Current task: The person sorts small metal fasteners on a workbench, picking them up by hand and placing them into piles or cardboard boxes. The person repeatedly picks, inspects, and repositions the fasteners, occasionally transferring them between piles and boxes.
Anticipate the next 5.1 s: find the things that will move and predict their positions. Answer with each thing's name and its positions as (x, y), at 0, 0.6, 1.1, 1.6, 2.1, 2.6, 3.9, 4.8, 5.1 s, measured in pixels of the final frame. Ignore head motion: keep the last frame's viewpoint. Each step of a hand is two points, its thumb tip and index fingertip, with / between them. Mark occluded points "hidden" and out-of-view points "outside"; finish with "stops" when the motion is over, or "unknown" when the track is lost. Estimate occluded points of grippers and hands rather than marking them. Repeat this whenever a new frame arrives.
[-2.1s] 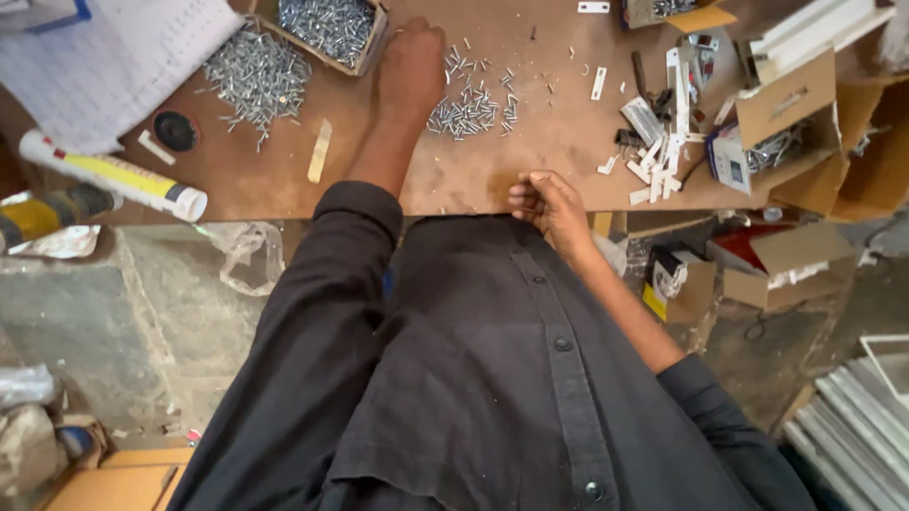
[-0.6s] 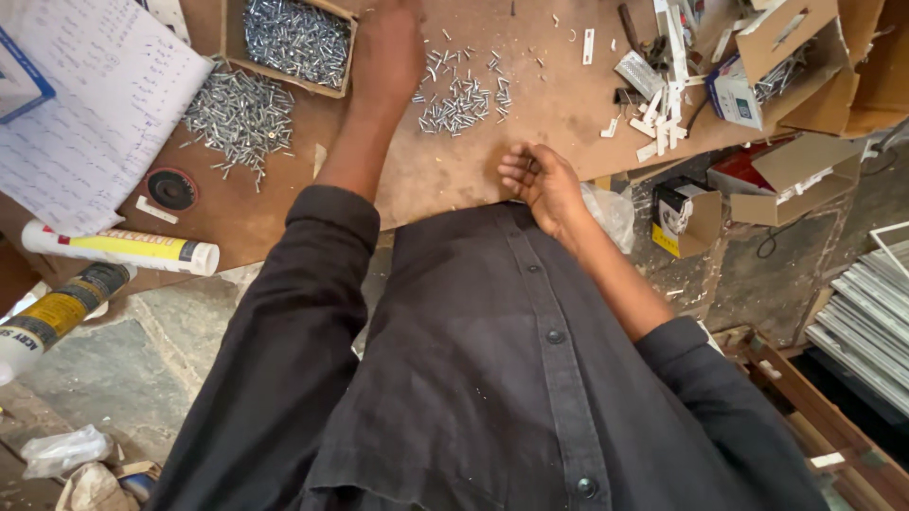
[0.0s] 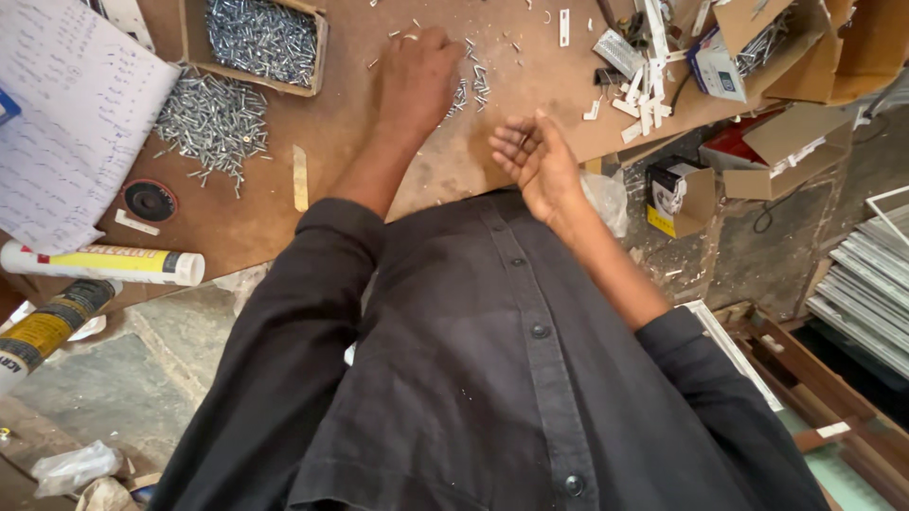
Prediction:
small bunch of silver screws: (523, 141) (528, 152) (530, 154) (549, 129) (514, 81) (517, 86) hidden hidden hidden
left hand: (448, 68)/(459, 58) (471, 68)/(476, 70) (477, 58)/(478, 53) (491, 62)/(486, 55) (488, 84)/(490, 83) (496, 95)/(496, 75) (426, 201)/(421, 185) (402, 231)/(398, 215) (401, 228)/(397, 212)
right hand: (543, 112)/(513, 124) (547, 126)/(517, 137) (549, 127)/(519, 138) (579, 100)/(536, 110) (560, 41)/(509, 55) (553, 51)/(503, 60) unknown

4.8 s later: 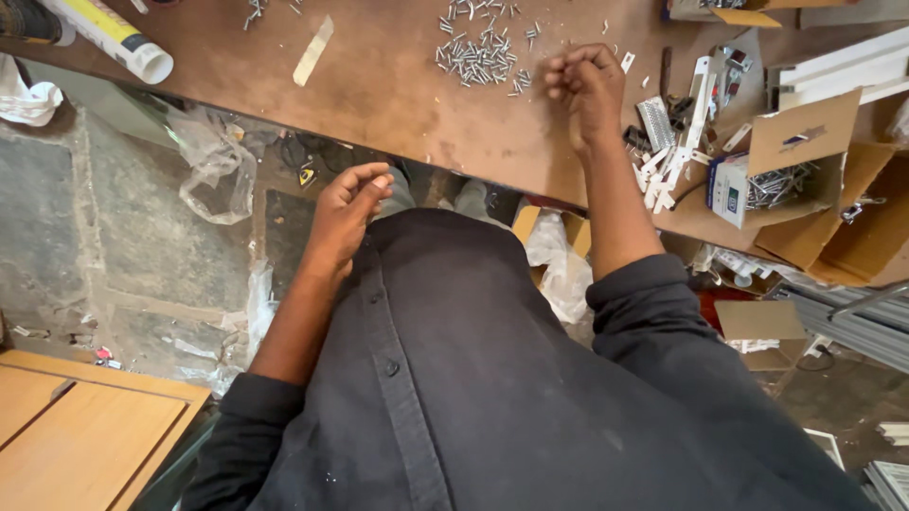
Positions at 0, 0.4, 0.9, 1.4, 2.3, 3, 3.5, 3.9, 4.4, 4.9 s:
left hand: (382, 181)/(387, 169) (384, 179)/(389, 166) (383, 176)/(389, 164) (388, 175)/(393, 164) (388, 183)/(393, 171) (380, 185)/(383, 175) (322, 222)/(320, 217) (339, 225)/(330, 217) (355, 234)/(346, 224) (351, 264)/(343, 254)
right hand: (566, 64)/(569, 59) (530, 76)/(527, 62) (564, 57)/(565, 60) (537, 55)/(537, 66) (512, 67)/(519, 58) (517, 66)/(524, 62) (509, 71)/(510, 55) (524, 48)/(532, 44) (507, 75)/(509, 61) (475, 71)/(484, 59)

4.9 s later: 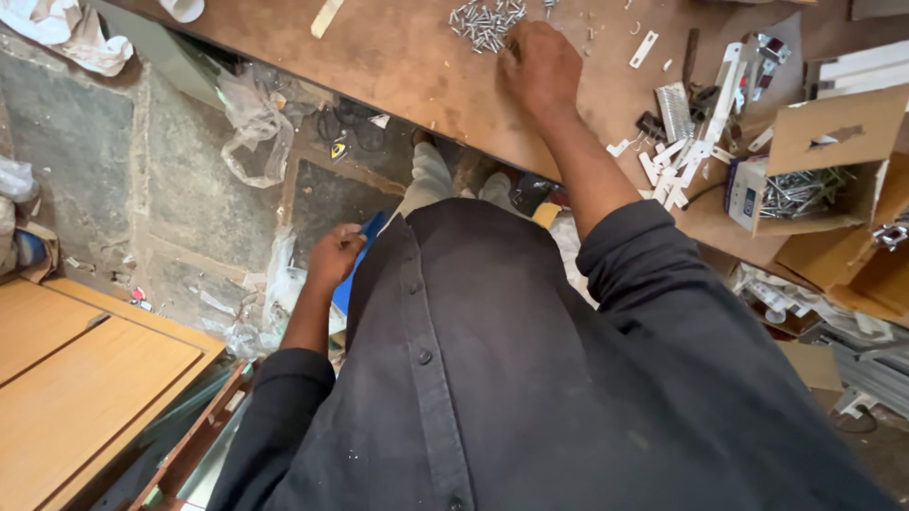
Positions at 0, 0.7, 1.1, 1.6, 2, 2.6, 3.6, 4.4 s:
small bunch of silver screws: hidden hidden (552, 100) (572, 167) (552, 161) (527, 179) (502, 181) (500, 190)
left hand: (362, 237)/(357, 227) (362, 227)/(357, 217) (399, 126)/(396, 115) (459, 67)/(456, 54) (463, 65)/(473, 46) (478, 64)/(476, 57) (475, 72)/(470, 52) (512, 129)/(519, 121)
right hand: (503, 52)/(514, 40) (505, 54)/(512, 48) (569, 77)/(551, 79) (601, 148)/(583, 150) (580, 144)/(562, 143) (553, 165)/(535, 161) (521, 161)/(504, 162) (526, 175)/(507, 175)

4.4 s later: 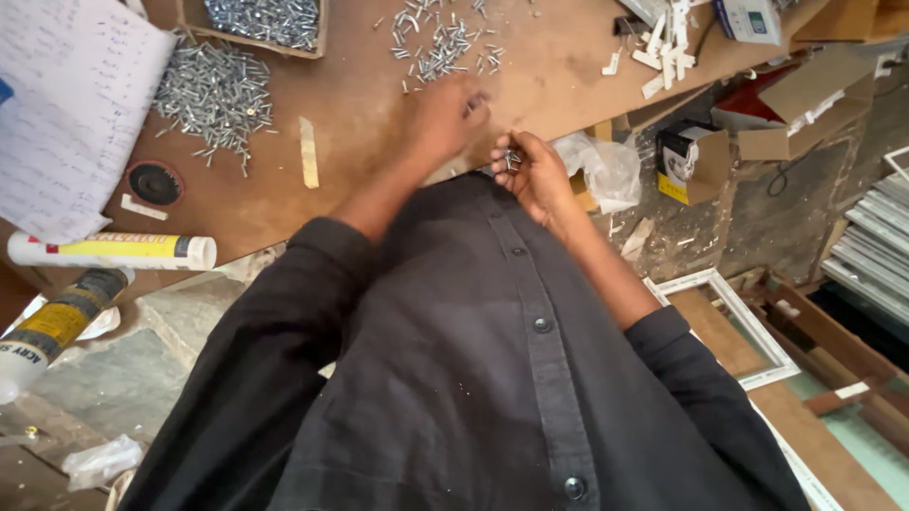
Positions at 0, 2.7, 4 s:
left hand: (488, 107)/(486, 95) (477, 165)/(468, 155) (413, 11)/(417, 7)
right hand: (521, 131)/(505, 142) outside (572, 146)/(572, 141)

